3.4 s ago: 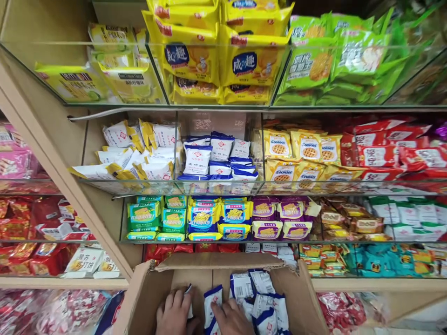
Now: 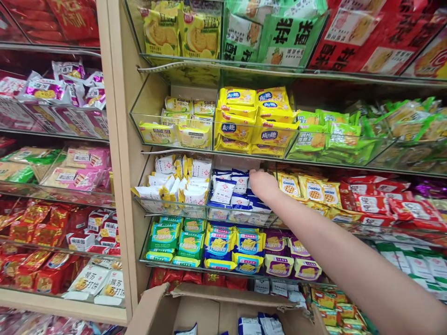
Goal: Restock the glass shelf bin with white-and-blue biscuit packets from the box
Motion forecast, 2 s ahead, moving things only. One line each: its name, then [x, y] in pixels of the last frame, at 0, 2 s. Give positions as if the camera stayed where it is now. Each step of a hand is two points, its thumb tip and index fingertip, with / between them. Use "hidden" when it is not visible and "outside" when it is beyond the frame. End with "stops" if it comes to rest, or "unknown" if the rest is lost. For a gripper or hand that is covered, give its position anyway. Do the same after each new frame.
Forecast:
white-and-blue biscuit packet: [253, 179] [262, 187]
left hand: [170, 261]/[172, 260] outside/[210, 312]
right hand: [257, 179]/[253, 175] outside

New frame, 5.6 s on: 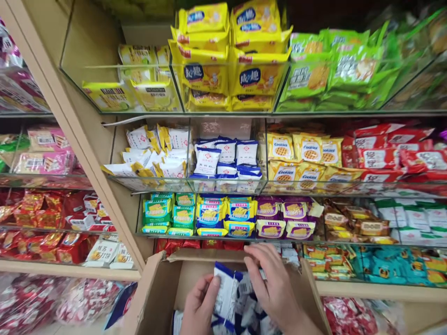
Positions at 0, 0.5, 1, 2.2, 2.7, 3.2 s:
white-and-blue biscuit packet: [226, 294] [220, 293] [215, 292] [223, 283] [246, 194] [240, 146]
right hand: [252, 259]/[246, 249] [248, 156]/[246, 158] [239, 199]/[247, 204] [233, 287]/[231, 264] [244, 203]/[236, 188] [236, 140]/[240, 127]

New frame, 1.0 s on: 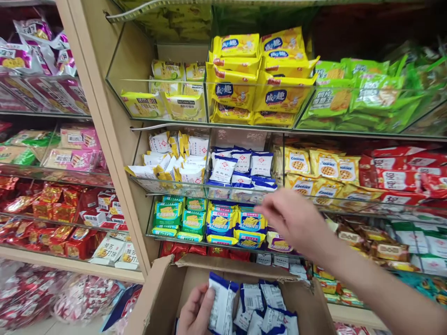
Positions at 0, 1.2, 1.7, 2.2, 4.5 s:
white-and-blue biscuit packet: [221, 303] [233, 294] [262, 203] [254, 154] [263, 160]
left hand: [216, 286]/[215, 284] [236, 301]/[218, 267] unknown
right hand: [259, 209]/[265, 214] [246, 299]/[244, 275] [268, 214]/[260, 198] [256, 150]/[260, 138] outside

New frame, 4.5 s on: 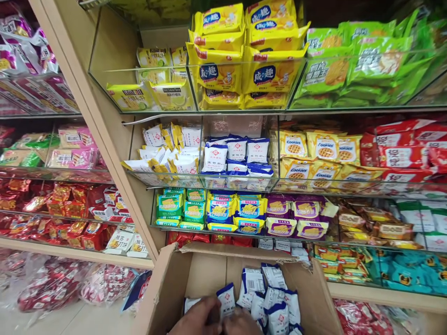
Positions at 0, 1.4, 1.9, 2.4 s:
right hand: [231, 330]/[228, 330] [240, 281]/[233, 272] [242, 172]/[240, 174] [241, 165]/[238, 165]

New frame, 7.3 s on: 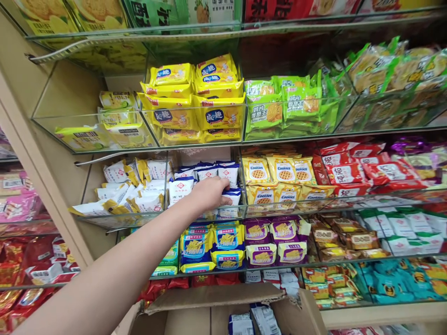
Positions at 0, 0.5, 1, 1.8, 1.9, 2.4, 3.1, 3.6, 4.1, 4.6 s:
white-and-blue biscuit packet: hidden hidden hidden [231, 185] [228, 188] [232, 197] [230, 199] stops
left hand: [231, 202]/[227, 191] [231, 203]/[227, 193] [233, 202]/[227, 193] [232, 202]/[226, 191] [232, 202]/[226, 191] [221, 208]/[228, 193] [210, 203]/[212, 198] [212, 203]/[218, 200] [186, 184]/[194, 178] [182, 186]/[187, 177]

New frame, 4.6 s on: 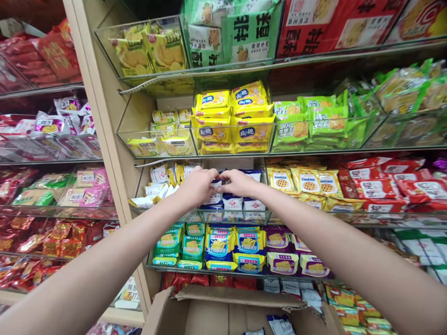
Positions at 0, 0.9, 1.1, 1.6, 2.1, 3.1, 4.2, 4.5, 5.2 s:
white-and-blue biscuit packet: [214, 193] [216, 195] [215, 196] [216, 198] [223, 175] [215, 185] stops
white-and-blue biscuit packet: hidden hidden hidden hidden hidden hidden hidden outside [243, 303]
left hand: [215, 187]/[218, 179] [223, 185]/[228, 177] [217, 189]/[214, 189] [211, 195]/[213, 192] [219, 174]/[219, 170] [216, 206]/[216, 207] [215, 206]/[211, 202] [213, 200]/[213, 200] [240, 292]/[238, 261]
right hand: [218, 190]/[218, 184] [242, 181]/[240, 180] [237, 182]/[237, 182] [246, 184]/[247, 185] [271, 188]/[270, 190] [248, 202]/[250, 205] unknown

